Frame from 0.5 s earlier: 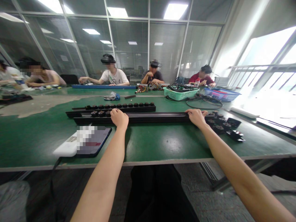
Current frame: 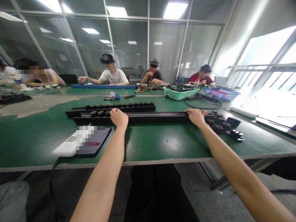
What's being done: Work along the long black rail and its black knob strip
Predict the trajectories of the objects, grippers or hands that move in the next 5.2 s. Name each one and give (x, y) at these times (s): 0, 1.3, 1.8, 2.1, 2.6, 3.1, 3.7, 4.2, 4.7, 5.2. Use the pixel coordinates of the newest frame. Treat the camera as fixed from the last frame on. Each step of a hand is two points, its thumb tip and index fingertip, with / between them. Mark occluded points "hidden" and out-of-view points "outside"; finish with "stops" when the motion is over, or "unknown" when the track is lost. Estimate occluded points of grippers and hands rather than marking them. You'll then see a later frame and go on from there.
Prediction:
small black sliding knob: (190, 113) (193, 113) (193, 113) (193, 113) (195, 113) (195, 113) (195, 114) stops
right hand: (190, 113)/(184, 112) (194, 113)/(189, 113) (193, 113)/(189, 113) (193, 113)/(189, 112) (194, 112)/(191, 113) (195, 112)/(190, 113) (196, 113)/(191, 113) (197, 113)/(193, 113) (197, 113)/(193, 112) (196, 110)/(195, 112)

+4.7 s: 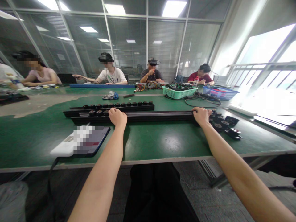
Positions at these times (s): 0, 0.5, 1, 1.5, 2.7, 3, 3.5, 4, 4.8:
right hand: (195, 111)/(192, 111) (194, 109)/(193, 111) (194, 112)/(193, 113) (196, 111)/(194, 114) (196, 111)/(195, 112) (196, 111)/(195, 112) (199, 111)/(197, 112) (200, 111)/(199, 112) (202, 111)/(200, 112)

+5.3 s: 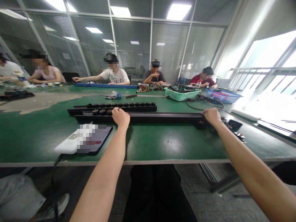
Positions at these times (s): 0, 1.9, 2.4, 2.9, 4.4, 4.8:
left hand: (125, 113)/(123, 111) (124, 113)/(123, 111) (124, 113)/(123, 111) (124, 113)/(123, 111) (113, 110)/(113, 109) (111, 109)/(112, 109)
right hand: (205, 114)/(202, 114) (210, 115)/(211, 116) unknown

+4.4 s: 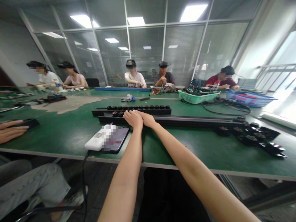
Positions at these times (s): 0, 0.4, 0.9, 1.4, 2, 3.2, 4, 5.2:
small black sliding knob: hidden hidden hidden (142, 116) (145, 116) (148, 115) (151, 114) (159, 115)
right hand: (140, 118)/(134, 112) (138, 115)/(134, 111) (138, 115)/(133, 113) (141, 116)/(137, 113) (145, 117)/(142, 114) (148, 117)/(145, 114) (151, 117)/(148, 114) (157, 117)/(156, 114)

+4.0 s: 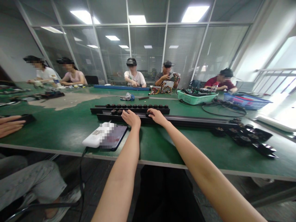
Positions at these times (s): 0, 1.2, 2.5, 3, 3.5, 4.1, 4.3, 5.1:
small black sliding knob: (149, 113) (157, 114) (164, 114) (166, 113) (168, 113) (169, 115) (170, 115) (174, 115)
right hand: (149, 116)/(146, 113) (155, 116)/(154, 113) (162, 116)/(161, 113) (164, 117)/(163, 113) (166, 117)/(164, 113) (167, 117)/(165, 114) (168, 116)/(166, 114) (173, 117)/(170, 114)

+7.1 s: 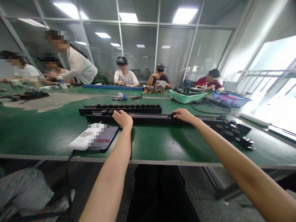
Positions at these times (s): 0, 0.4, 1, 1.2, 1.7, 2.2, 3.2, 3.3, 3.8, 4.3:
small black sliding knob: (174, 115) (176, 114) (177, 115) (178, 115) (178, 114) (178, 115) (185, 116) (185, 115) (187, 115) (189, 116)
right hand: (174, 116)/(171, 115) (175, 116)/(172, 115) (178, 116)/(174, 115) (178, 116)/(175, 115) (176, 116)/(175, 115) (175, 115)/(175, 115) (182, 114)/(181, 114) (183, 114)/(181, 114) (184, 116)/(185, 111) (184, 115)/(185, 115)

